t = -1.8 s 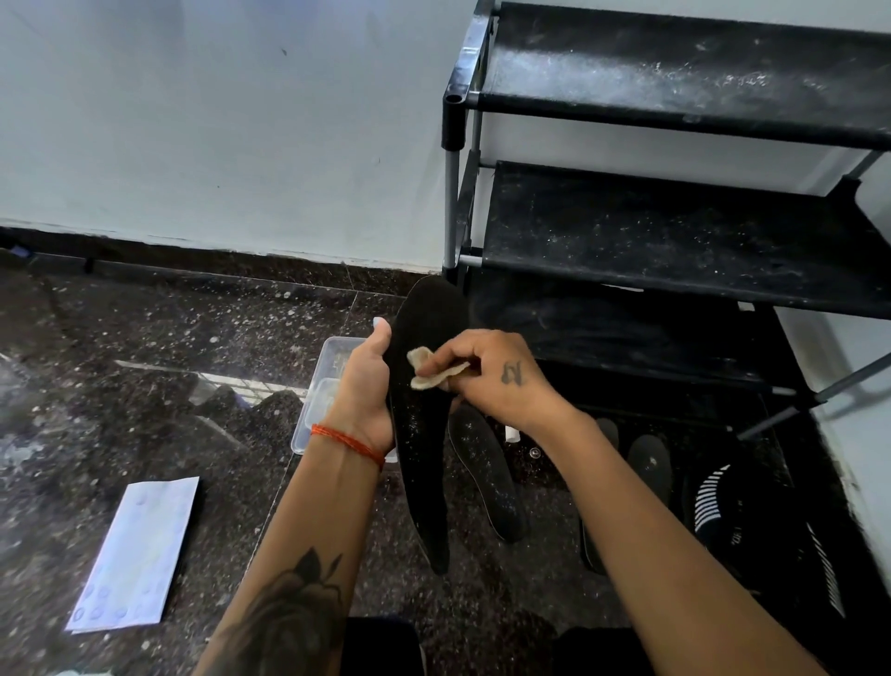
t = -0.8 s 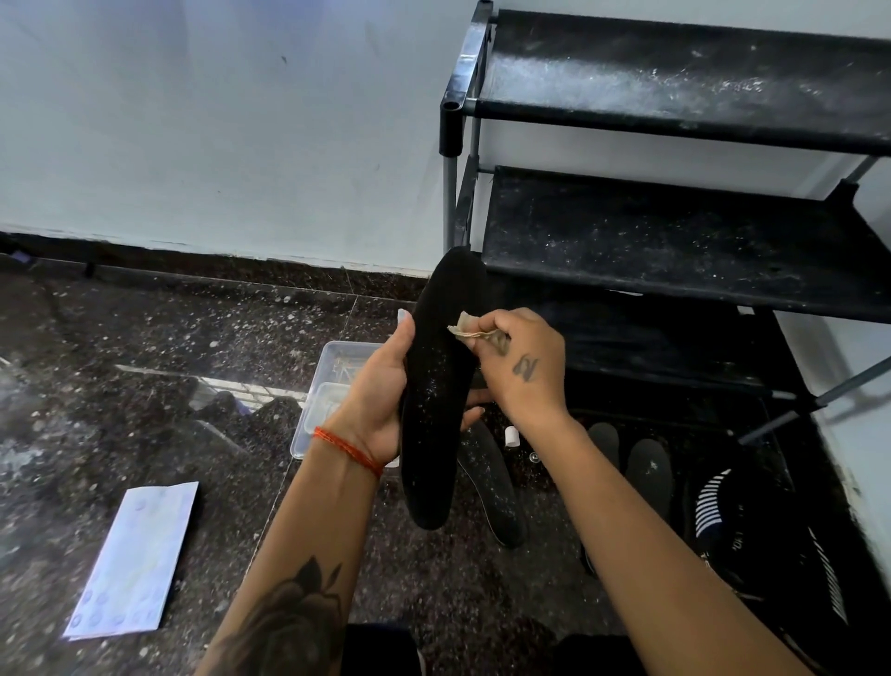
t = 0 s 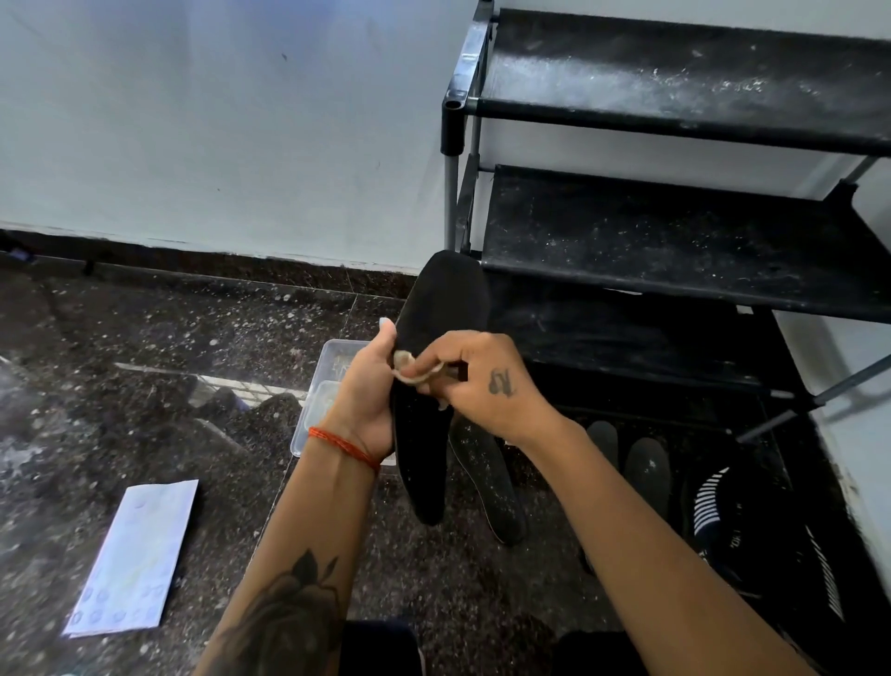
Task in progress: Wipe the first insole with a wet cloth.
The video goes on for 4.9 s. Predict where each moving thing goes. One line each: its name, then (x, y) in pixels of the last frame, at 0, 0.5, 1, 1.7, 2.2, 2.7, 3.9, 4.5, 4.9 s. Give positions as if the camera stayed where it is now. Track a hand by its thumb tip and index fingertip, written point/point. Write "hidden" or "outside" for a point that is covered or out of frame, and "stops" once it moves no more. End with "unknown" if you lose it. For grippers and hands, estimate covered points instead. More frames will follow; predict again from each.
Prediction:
black insole: (426, 387) (424, 386) (432, 389) (428, 386) (429, 386) (432, 384) (436, 354) (438, 338) (441, 340)
small beige cloth: (415, 369) (411, 360) (436, 332) (415, 352) (422, 344) (432, 337) (422, 360) (407, 389) (422, 361)
left hand: (395, 317)/(453, 347) (393, 317)/(454, 349) (419, 331)/(468, 338) (399, 317)/(445, 350) (403, 319)/(468, 344) (402, 320)/(468, 341) (409, 324)/(464, 349) (400, 321)/(458, 339) (403, 318)/(457, 342)
right hand: (421, 381)/(406, 370) (418, 374)/(402, 356) (443, 345)/(426, 313) (434, 359)/(410, 343) (447, 358)/(418, 337) (456, 351)/(426, 328) (438, 364)/(419, 357) (431, 388)/(401, 382) (447, 366)/(415, 355)

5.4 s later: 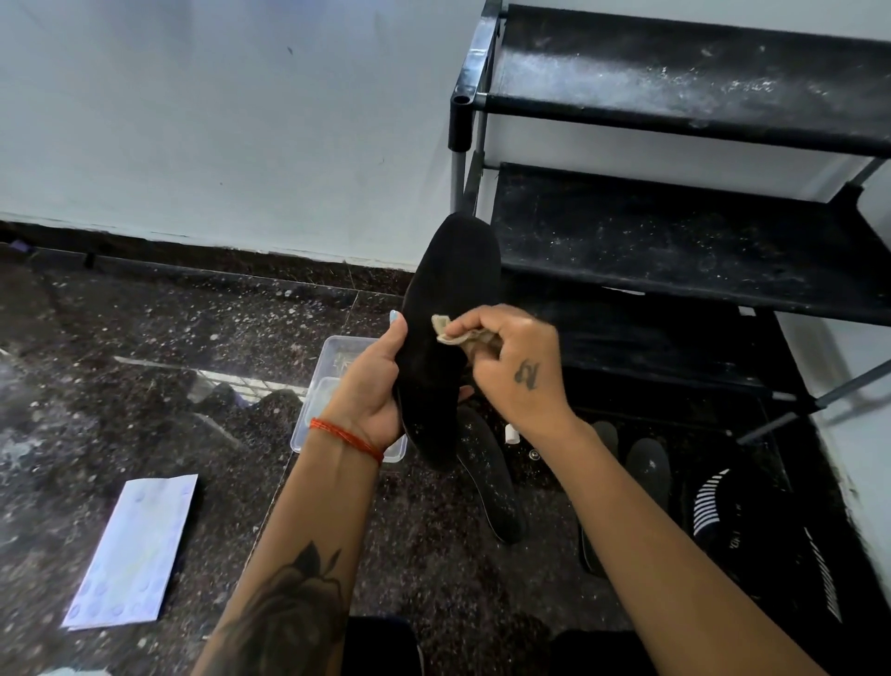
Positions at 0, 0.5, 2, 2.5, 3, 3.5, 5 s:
small beige cloth: (450, 330) (446, 347) (464, 365) (452, 372) (465, 374) (459, 376) (402, 386)
right hand: (473, 343)/(449, 330) (451, 358)/(434, 346) (476, 354)/(462, 362) (465, 364)/(456, 376) (478, 363)/(463, 369) (481, 372)/(454, 370) (432, 388)/(397, 390)

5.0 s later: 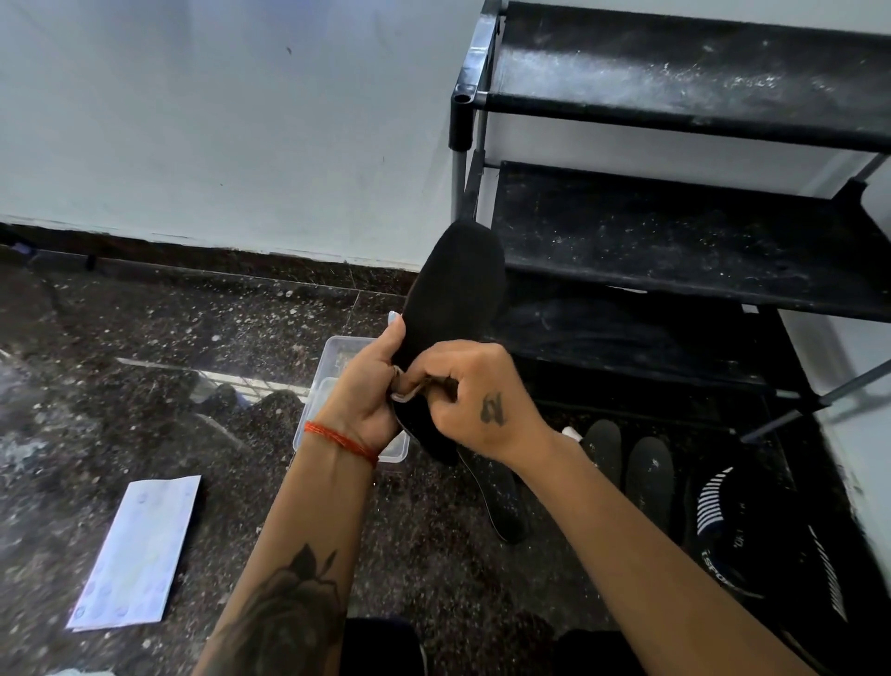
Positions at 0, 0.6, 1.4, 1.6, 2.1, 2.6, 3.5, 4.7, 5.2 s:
black insole: (443, 337) (441, 340) (438, 338) (444, 337) (436, 338) (434, 335) (455, 328) (461, 338) (461, 334)
small beige cloth: (404, 387) (423, 385) (472, 354) (414, 373) (452, 353) (485, 352) (418, 360) (432, 381) (427, 377)
left hand: (403, 315)/(453, 329) (404, 315)/(455, 333) (398, 310)/(452, 320) (405, 312)/(458, 330) (401, 314)/(457, 327) (392, 310)/(447, 321) (408, 324)/(442, 351) (425, 317)/(493, 341) (428, 318)/(491, 359)
right hand: (434, 389)/(399, 391) (450, 384)/(426, 394) (489, 343)/(474, 351) (441, 377)/(412, 375) (474, 351)/(454, 356) (485, 339)/(476, 339) (437, 373)/(415, 360) (456, 380)/(422, 385) (454, 396)/(426, 388)

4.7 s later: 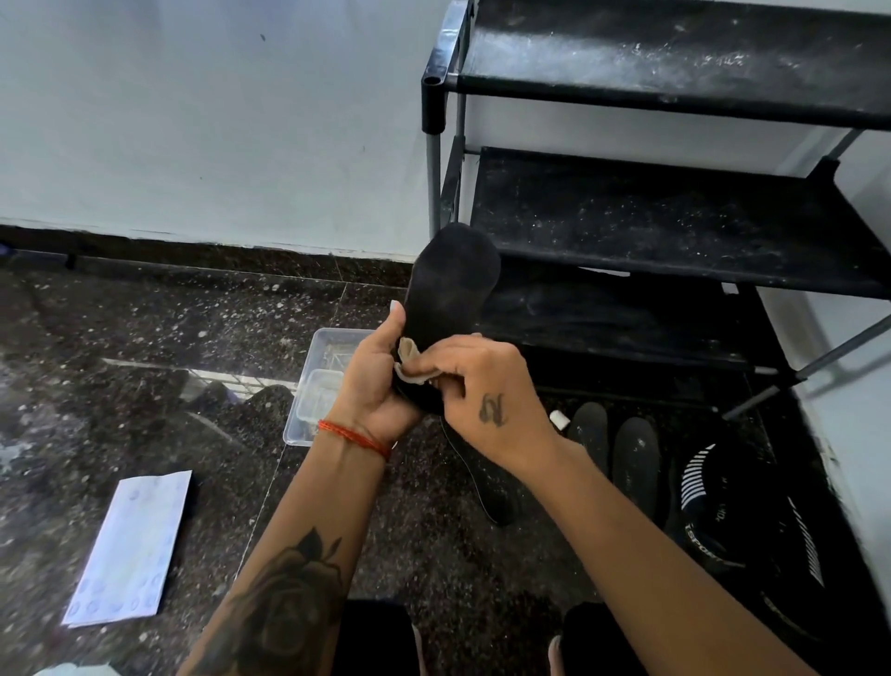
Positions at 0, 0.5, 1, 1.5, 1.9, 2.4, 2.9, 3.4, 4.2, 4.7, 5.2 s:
small beige cloth: (411, 362) (406, 359) (410, 358) (454, 347) (419, 358) (436, 337) (463, 344) (421, 357) (463, 339) (411, 344) (442, 341)
left hand: (405, 302)/(471, 323) (407, 302)/(468, 340) (392, 292)/(467, 312) (390, 296)/(461, 309) (395, 300)/(449, 309) (396, 297)/(465, 311) (394, 298)/(461, 308) (404, 302)/(457, 314) (395, 294)/(463, 303) (390, 295)/(450, 303) (395, 293)/(448, 283)
right hand: (433, 361)/(402, 367) (433, 377)/(406, 371) (427, 372)/(406, 357) (463, 345)/(452, 345) (433, 372)/(420, 368) (450, 347)/(429, 339) (473, 334)/(466, 351) (437, 361)/(430, 375) (478, 338)/(464, 348) (432, 352)/(401, 335) (447, 340)/(433, 328)

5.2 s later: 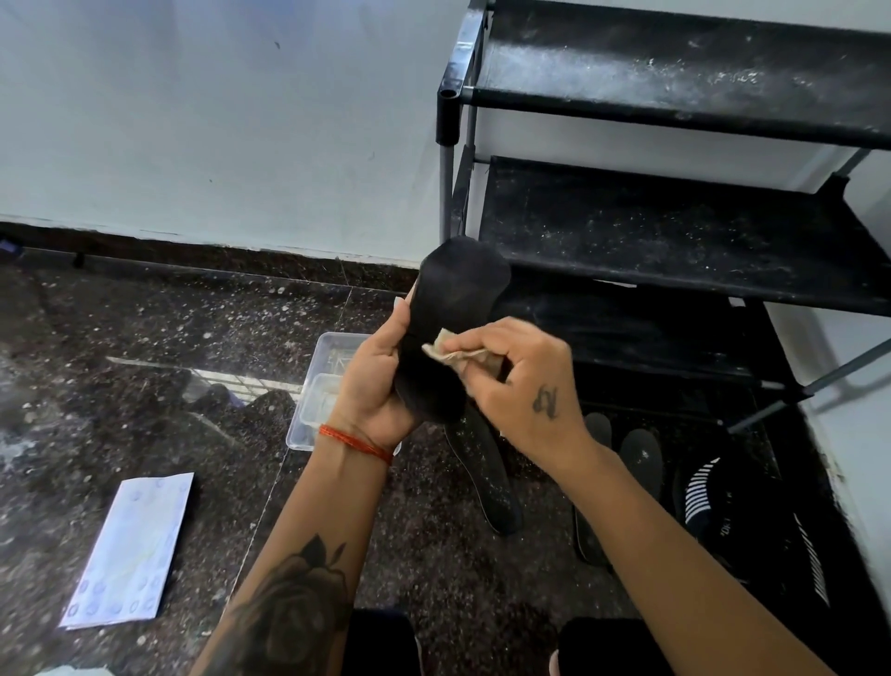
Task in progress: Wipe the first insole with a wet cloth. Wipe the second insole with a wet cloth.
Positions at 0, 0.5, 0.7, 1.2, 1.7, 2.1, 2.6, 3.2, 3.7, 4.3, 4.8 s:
black insole: (443, 328) (435, 331) (437, 332) (436, 328) (433, 329) (440, 328) (462, 343) (472, 375) (443, 425) (427, 482) (429, 482)
small beige cloth: (452, 353) (456, 391) (444, 359) (458, 366) (484, 368) (452, 417) (497, 357) (500, 379) (462, 429) (441, 485) (463, 457)
left hand: (405, 303)/(458, 294) (398, 296)/(444, 285) (403, 296)/(454, 290) (399, 298)/(444, 280) (394, 296)/(446, 277) (407, 297)/(447, 276) (434, 315)/(457, 280) (444, 333)/(473, 319) (420, 421)/(428, 399) (410, 478)/(403, 472) (419, 470)/(413, 459)
right hand: (457, 352)/(443, 339) (468, 389)/(450, 391) (453, 363)/(434, 356) (461, 363)/(446, 363) (492, 365)/(484, 382) (458, 411)/(459, 430) (504, 347)/(496, 360) (502, 369)/(491, 369) (465, 424)/(455, 424) (437, 485)/(434, 483) (467, 451)/(463, 450)

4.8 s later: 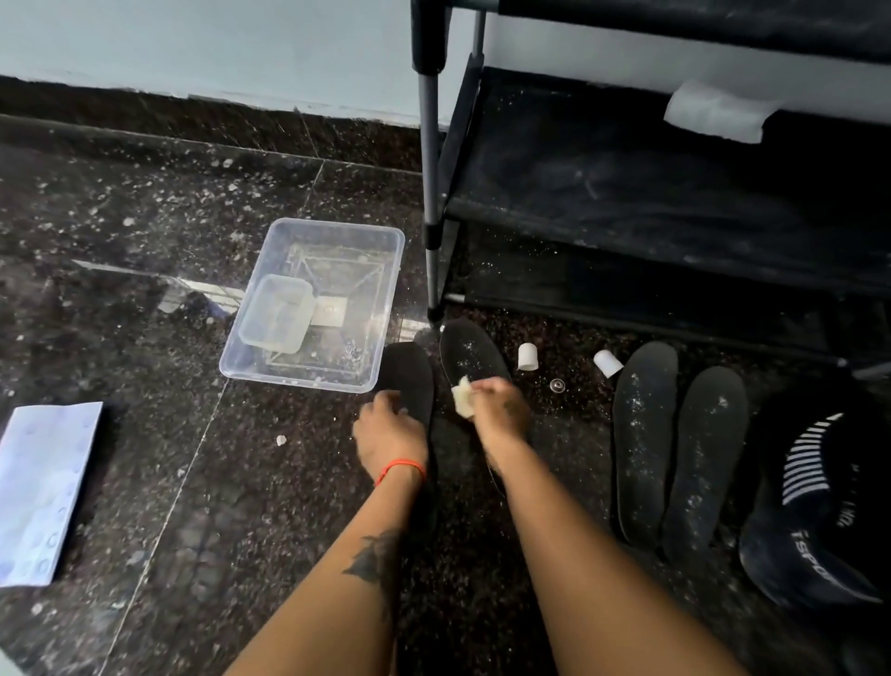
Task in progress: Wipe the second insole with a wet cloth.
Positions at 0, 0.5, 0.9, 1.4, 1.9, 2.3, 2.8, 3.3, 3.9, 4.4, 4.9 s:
black insole: (409, 435) outside stops
black insole: (484, 397) (485, 409) (514, 421) hidden hidden hidden hidden hidden hidden hidden hidden
small beige cloth: (462, 397) (500, 417) (527, 415) (789, 586) outside (655, 294) (617, 248) (627, 209) (637, 183) (703, 173) (815, 117)
left hand: (400, 413)/(394, 397) (470, 418)/(479, 420) (453, 369)/(474, 401) (369, 259)/(580, 289) (457, 195)/(710, 259) (532, 196)/(761, 258) (547, 220)/(739, 280) (544, 217)/(743, 238) (557, 201)/(771, 239) (581, 192)/(777, 277) (605, 170)/(823, 261)
right hand: (469, 390)/(464, 387) (500, 416)/(498, 420) (547, 392)/(546, 402) (797, 539)/(795, 566) outside (694, 352)/(629, 297) (649, 289)/(559, 253) (635, 245)/(579, 197) (670, 234)/(602, 181) (740, 215)/(694, 115) (841, 166)/(790, 83)

